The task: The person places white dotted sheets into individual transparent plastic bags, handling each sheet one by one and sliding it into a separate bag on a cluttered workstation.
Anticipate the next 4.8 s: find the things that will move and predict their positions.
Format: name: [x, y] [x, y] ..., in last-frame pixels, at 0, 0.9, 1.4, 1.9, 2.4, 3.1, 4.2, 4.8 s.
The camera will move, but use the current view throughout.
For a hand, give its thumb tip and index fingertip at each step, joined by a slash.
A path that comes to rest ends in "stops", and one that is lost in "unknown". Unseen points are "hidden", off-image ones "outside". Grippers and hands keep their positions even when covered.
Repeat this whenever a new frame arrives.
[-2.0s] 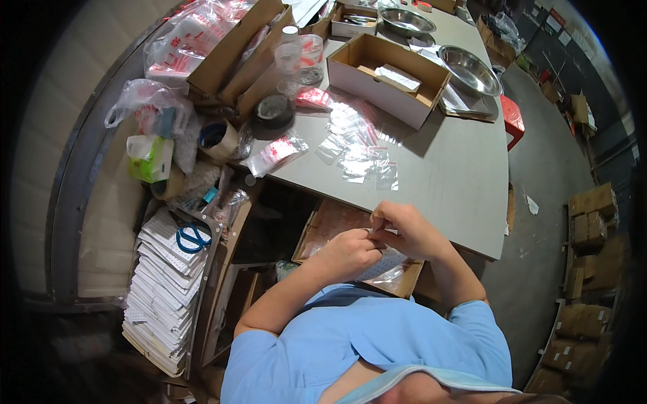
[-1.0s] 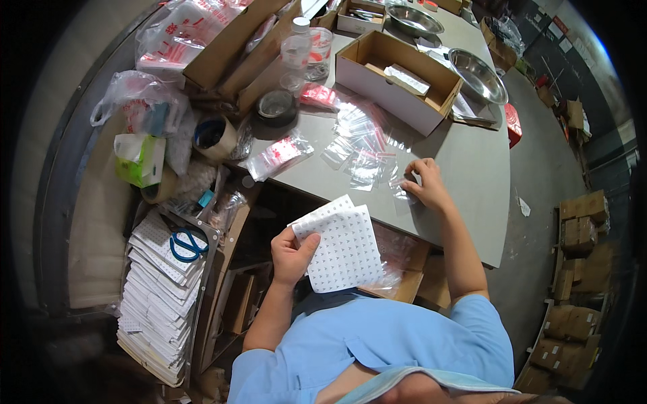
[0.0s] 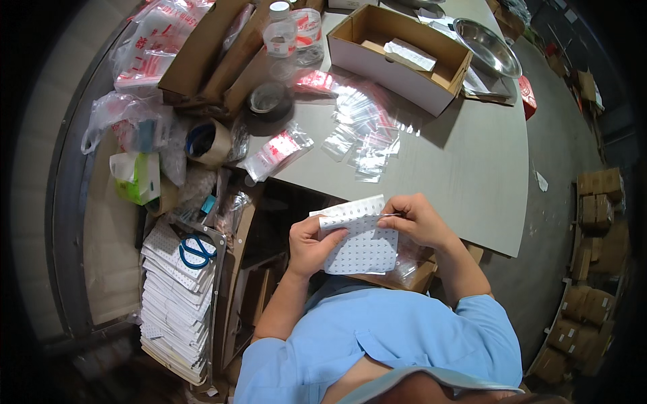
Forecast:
white dotted sticker sheets: [358, 237] [373, 215] [372, 218] [374, 219] [375, 218] [376, 220] [395, 222] [389, 221]
small clear zip bag: hidden hidden hidden [428, 171] [434, 161] stops
small clear zip bag: hidden hidden hidden [443, 164] [448, 151] [445, 151] [452, 155] [452, 155]
left hand: [345, 233]/[344, 220] [362, 211]/[364, 201] [372, 211]/[357, 205] [370, 214]/[355, 206] [368, 214]/[359, 206] [364, 211]/[360, 203] [383, 218]/[391, 207] [378, 214]/[386, 205]
right hand: [380, 225]/[382, 221] [382, 147]/[375, 132] [371, 139]/[363, 128] [433, 161]/[453, 146] [449, 152]/[460, 139] [439, 160]/[445, 156] [411, 204]/[414, 203] [413, 199]/[415, 190]

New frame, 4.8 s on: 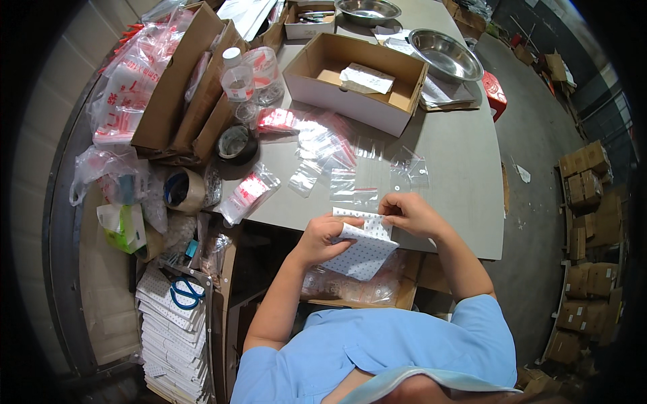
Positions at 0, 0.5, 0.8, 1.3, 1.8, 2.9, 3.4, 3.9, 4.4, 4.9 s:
white dotted sticker sheets: [363, 246] [362, 248] [363, 247] [362, 247] [362, 247] [352, 222] [353, 229] [350, 233] [355, 248] [352, 250]
left hand: [351, 242]/[357, 232] [352, 242]/[359, 230] [352, 241]/[359, 228] [352, 241]/[359, 228] [351, 240]/[359, 227] [333, 210]/[335, 203] [340, 218]/[340, 209] [343, 218]/[337, 215] [347, 235]/[335, 232] [349, 241]/[325, 234]
right hand: [384, 222]/[385, 213] [386, 223]/[387, 218] [425, 173]/[424, 165] [418, 165]/[421, 154] [407, 174]/[412, 168] [387, 248]/[387, 248] [363, 198]/[358, 191] [363, 210]/[363, 206] [378, 188]/[378, 183] [372, 184]/[368, 169]

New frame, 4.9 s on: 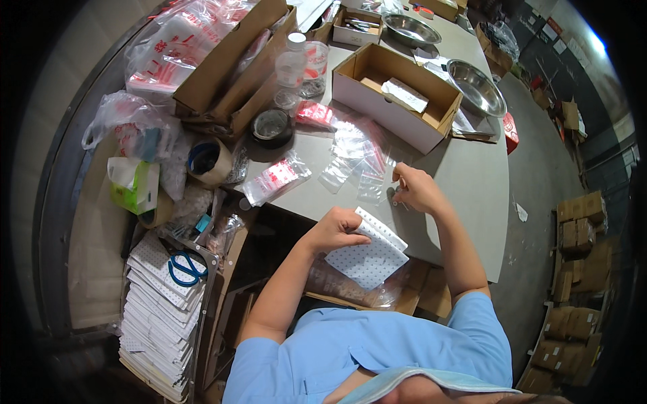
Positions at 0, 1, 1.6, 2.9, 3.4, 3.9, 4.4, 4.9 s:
white dotted sticker sheets: [369, 251] [375, 241] [377, 242] [378, 249] [378, 251] [379, 251] [350, 235] [354, 218]
small clear zip bag: [393, 200] [380, 193] [384, 192] [384, 192] [392, 198] hidden hidden hidden
left hand: [368, 243]/[345, 232] [362, 232]/[367, 225] [366, 233]/[373, 224] [366, 239]/[375, 231] [365, 241]/[373, 233] [365, 239]/[373, 231] [336, 216]/[343, 207] [330, 201]/[334, 192]
right hand: [394, 193]/[394, 178] [376, 198]/[379, 189] [379, 217]/[384, 211] [404, 205]/[402, 193] [388, 198]/[385, 186] [369, 186]/[373, 183] [386, 227]/[384, 209] [476, 321]/[432, 301]

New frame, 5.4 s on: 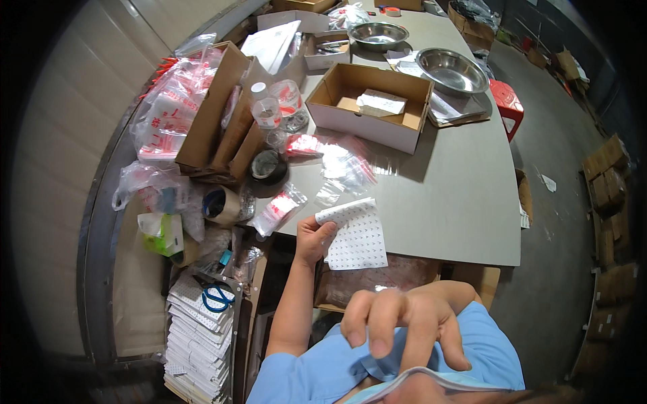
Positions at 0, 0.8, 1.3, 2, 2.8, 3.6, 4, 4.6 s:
white dotted sticker sheets: [354, 235] [349, 258] [377, 250] [389, 249] [390, 268] [393, 256] [398, 256] [399, 261]
pile of small clear zip bags: [345, 168] [332, 168] [357, 180] [351, 179] stops
small clear zip bag: hidden hidden hidden [414, 202] [411, 203] [400, 198] [410, 203] [426, 212]
left hand: [333, 224]/[336, 215] [332, 242]/[338, 235] [360, 239]/[363, 231] [370, 233]/[375, 224] [372, 261]/[373, 251] [379, 245]/[380, 238] [383, 247]/[385, 240] [387, 246]/[385, 242]
right hand: [477, 362]/[402, 383] [315, 190]/[317, 163] [385, 196]/[378, 183] [384, 228]/[380, 222] [419, 196]/[413, 188] [400, 202]/[403, 196] [383, 222]/[381, 216] [383, 228]/[383, 226]

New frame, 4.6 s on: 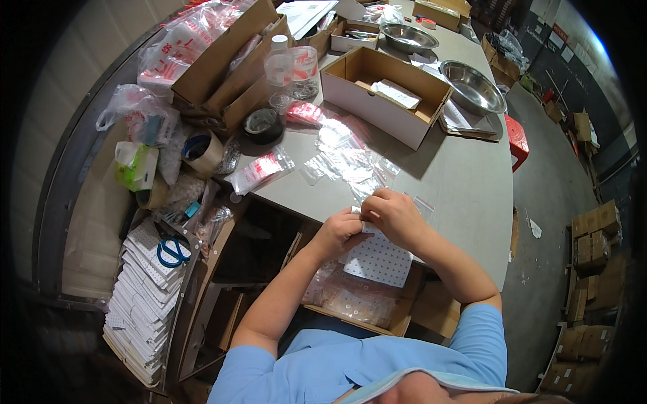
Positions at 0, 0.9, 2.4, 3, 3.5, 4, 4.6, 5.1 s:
white dotted sticker sheets: [378, 256] [380, 249] [335, 213] [348, 279] [347, 290] [357, 301] [345, 289] [342, 291]
small clear zip bag: [420, 209] [414, 212] [409, 225] hidden hidden hidden hidden hidden
small clear zip bag: hidden [393, 201] [391, 219] hidden hidden hidden hidden hidden
small clear zip bag: hidden hidden hidden [383, 175] [383, 175] [383, 175] [382, 174] [385, 207]
left hand: [367, 238]/[367, 232] [366, 240]/[371, 229] [316, 199]/[324, 190] [340, 263]/[340, 253] [344, 285]/[346, 280] [347, 303]/[349, 301] [335, 289]/[336, 283] [317, 284]/[315, 272]
right hand: [369, 215]/[370, 213] [425, 207]/[419, 197] [396, 243]/[401, 211] [361, 269]/[359, 259] [352, 281]/[356, 273] [350, 281]/[351, 271] [389, 187]/[393, 176] [388, 206]/[396, 202]

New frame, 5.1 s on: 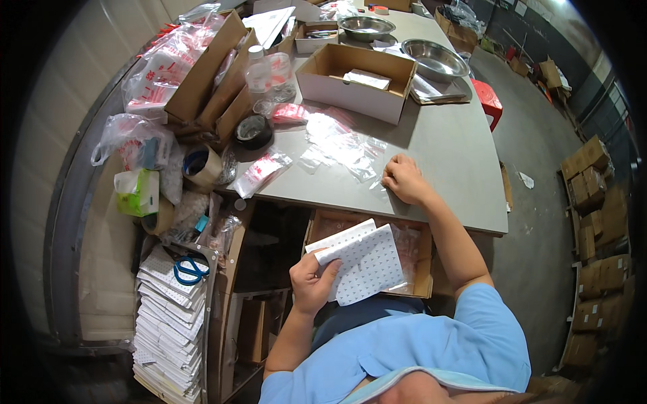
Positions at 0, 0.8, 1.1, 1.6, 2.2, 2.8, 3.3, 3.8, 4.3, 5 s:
white dotted sticker sheets: [362, 263] [345, 272] [347, 278] [342, 278] [341, 270] [341, 271] [354, 267] [357, 266] [357, 267] [358, 273]
small clear zip bag: hidden hidden hidden [359, 172] [370, 178] [382, 192] stops
small clear zip bag: hidden hidden hidden hidden [369, 152] [384, 152] [404, 163] [387, 170] stops
left hand: [337, 262]/[333, 252] [335, 275]/[330, 265] [334, 274]/[329, 265] [328, 269]/[324, 265] [326, 263]/[322, 259] [326, 264]/[320, 259] [339, 267]/[338, 258] [345, 278]/[343, 272] [356, 286]/[356, 279] [352, 284]/[351, 280]
right hand: [383, 181]/[389, 176] [365, 265]/[372, 257] [369, 266]/[373, 258] [374, 254]/[376, 250] [386, 176]/[386, 153] [383, 148]/[390, 142] [401, 159]/[409, 147] [377, 247]/[366, 228] [371, 246]/[371, 235] [376, 256]/[377, 252]

